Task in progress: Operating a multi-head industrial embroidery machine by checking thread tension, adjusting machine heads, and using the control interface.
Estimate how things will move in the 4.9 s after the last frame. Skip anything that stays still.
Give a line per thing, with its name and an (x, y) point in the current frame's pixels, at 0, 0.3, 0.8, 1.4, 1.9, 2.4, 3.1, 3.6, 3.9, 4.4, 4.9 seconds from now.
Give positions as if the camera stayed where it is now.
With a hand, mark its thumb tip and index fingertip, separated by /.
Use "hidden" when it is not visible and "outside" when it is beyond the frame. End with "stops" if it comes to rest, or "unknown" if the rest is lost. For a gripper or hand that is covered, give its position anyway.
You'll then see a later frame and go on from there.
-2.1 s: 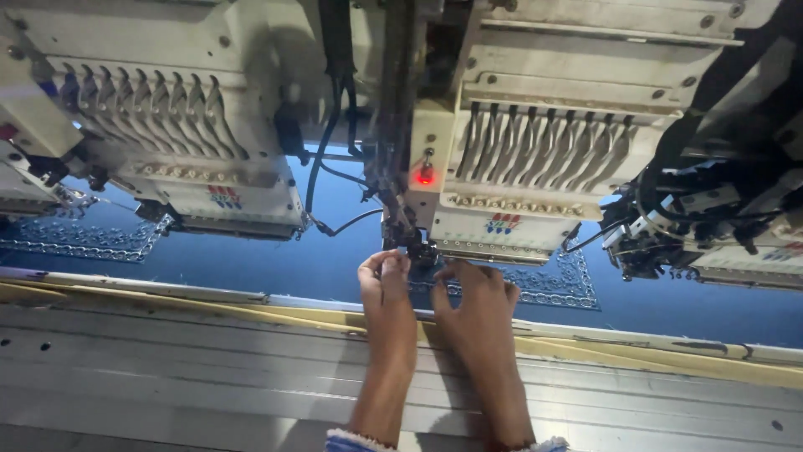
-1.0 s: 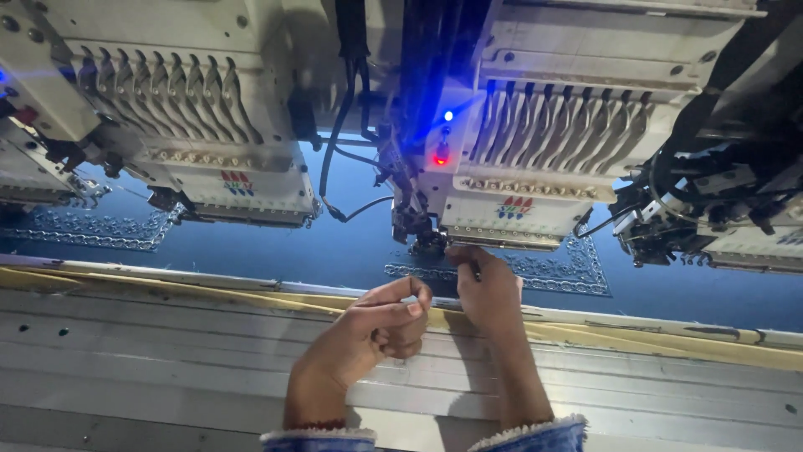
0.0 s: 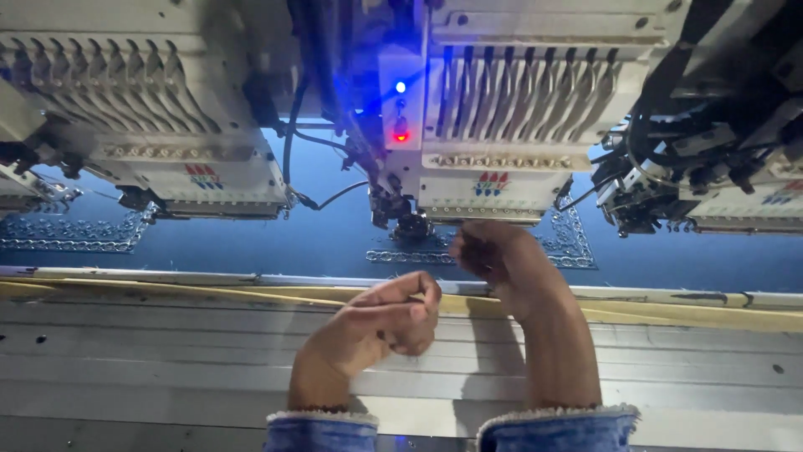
left hand: (423, 316)/(428, 313) (421, 294)/(433, 286) (433, 299)/(434, 294) unknown
right hand: (469, 227)/(462, 229) (446, 207)/(430, 207) (438, 235)/(414, 233) unknown

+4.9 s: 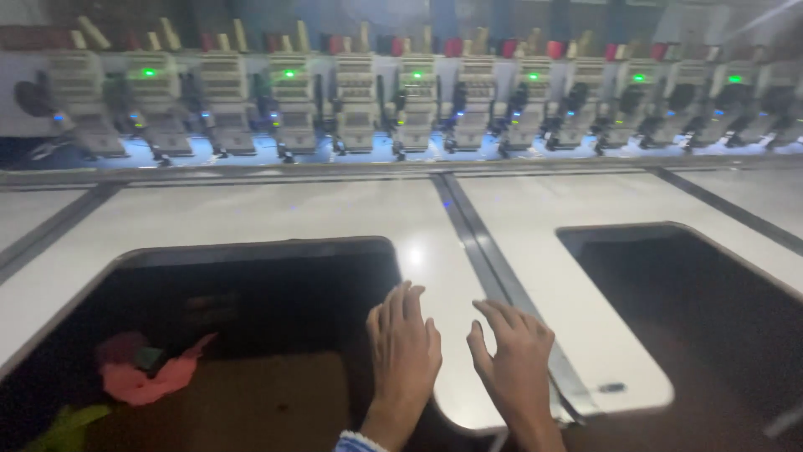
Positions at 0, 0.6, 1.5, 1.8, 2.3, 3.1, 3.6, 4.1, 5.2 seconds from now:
left hand: (430, 321)/(424, 290) (287, 207)/(271, 182) (268, 139)/(260, 127) (262, 132)/(256, 122) (274, 128)/(267, 120) (280, 135)/(274, 130) (283, 138)/(278, 133) (287, 145)/(282, 143) (289, 144)/(285, 144)
right hand: (475, 328)/(472, 304) (311, 212)/(313, 197) (279, 136)/(282, 130) (271, 129)/(275, 123) (283, 126)/(285, 121) (298, 141)/(299, 137) stops

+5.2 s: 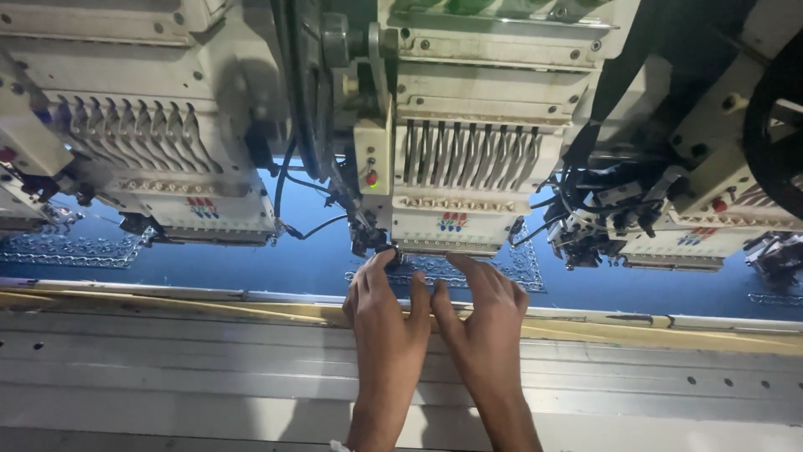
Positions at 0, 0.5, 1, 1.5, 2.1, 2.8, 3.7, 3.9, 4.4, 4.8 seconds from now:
left hand: (418, 276)/(391, 254) (417, 269)/(390, 247) (414, 242)/(404, 223) (405, 245)/(407, 219) (411, 246)/(411, 216) (391, 260)/(393, 248) (373, 303)/(381, 303) (375, 304)/(381, 306) (379, 305)/(383, 308) (378, 305)/(385, 313)
right hand: (437, 288)/(445, 259) (435, 282)/(441, 256) (435, 254)/(430, 247) (442, 255)/(433, 249) (440, 256)/(432, 253) (416, 316)/(434, 295) (402, 319)/(432, 290) (401, 319)/(433, 298) (401, 320)/(436, 302) (410, 313)/(451, 277)

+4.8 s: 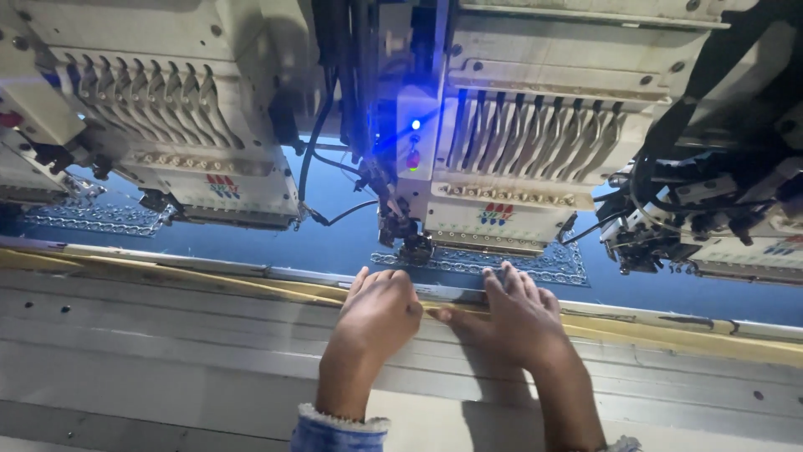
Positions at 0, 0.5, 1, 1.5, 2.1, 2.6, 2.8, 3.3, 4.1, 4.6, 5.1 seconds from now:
black sequin reel: (355, 63) (355, 63) (355, 63) (355, 63) (355, 63) (355, 63) (355, 63) (355, 63) outside outside outside
left hand: (407, 298)/(414, 307) (425, 306)/(430, 315) (463, 318)/(471, 298) (465, 326)/(471, 302) (433, 254)/(436, 217) (455, 257)/(450, 206) (450, 261)/(444, 204) (370, 218)/(368, 186) (307, 181)/(360, 136) (349, 172)/(351, 115) (331, 182)/(342, 149)
right hand: (442, 310)/(487, 271) (485, 285)/(527, 266) (484, 310)/(479, 273) (475, 304)/(478, 268) (450, 304)/(474, 291) (444, 304)/(470, 283) (441, 310)/(468, 288) (443, 312)/(471, 280) (362, 263)/(374, 161) (389, 233)/(340, 126) (416, 214)/(283, 142)

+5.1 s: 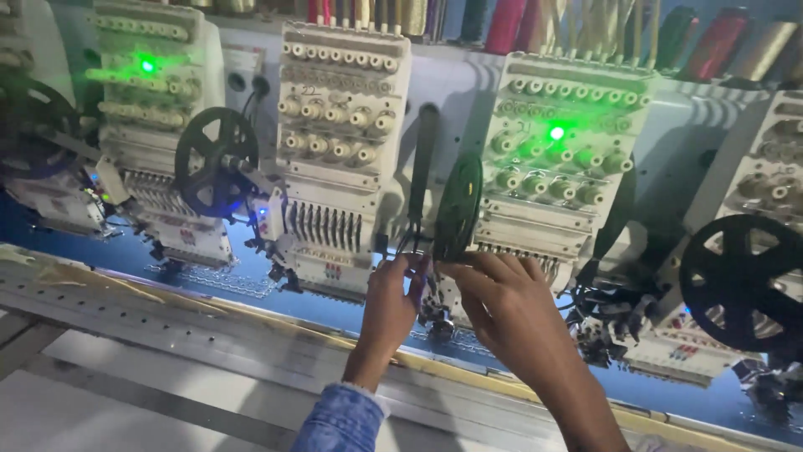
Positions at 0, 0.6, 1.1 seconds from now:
left hand: (418, 278)/(426, 265) (445, 273)/(451, 267) (439, 276)/(446, 270)
right hand: (470, 290)/(439, 267) (475, 268)/(452, 234) (481, 276)/(459, 234)

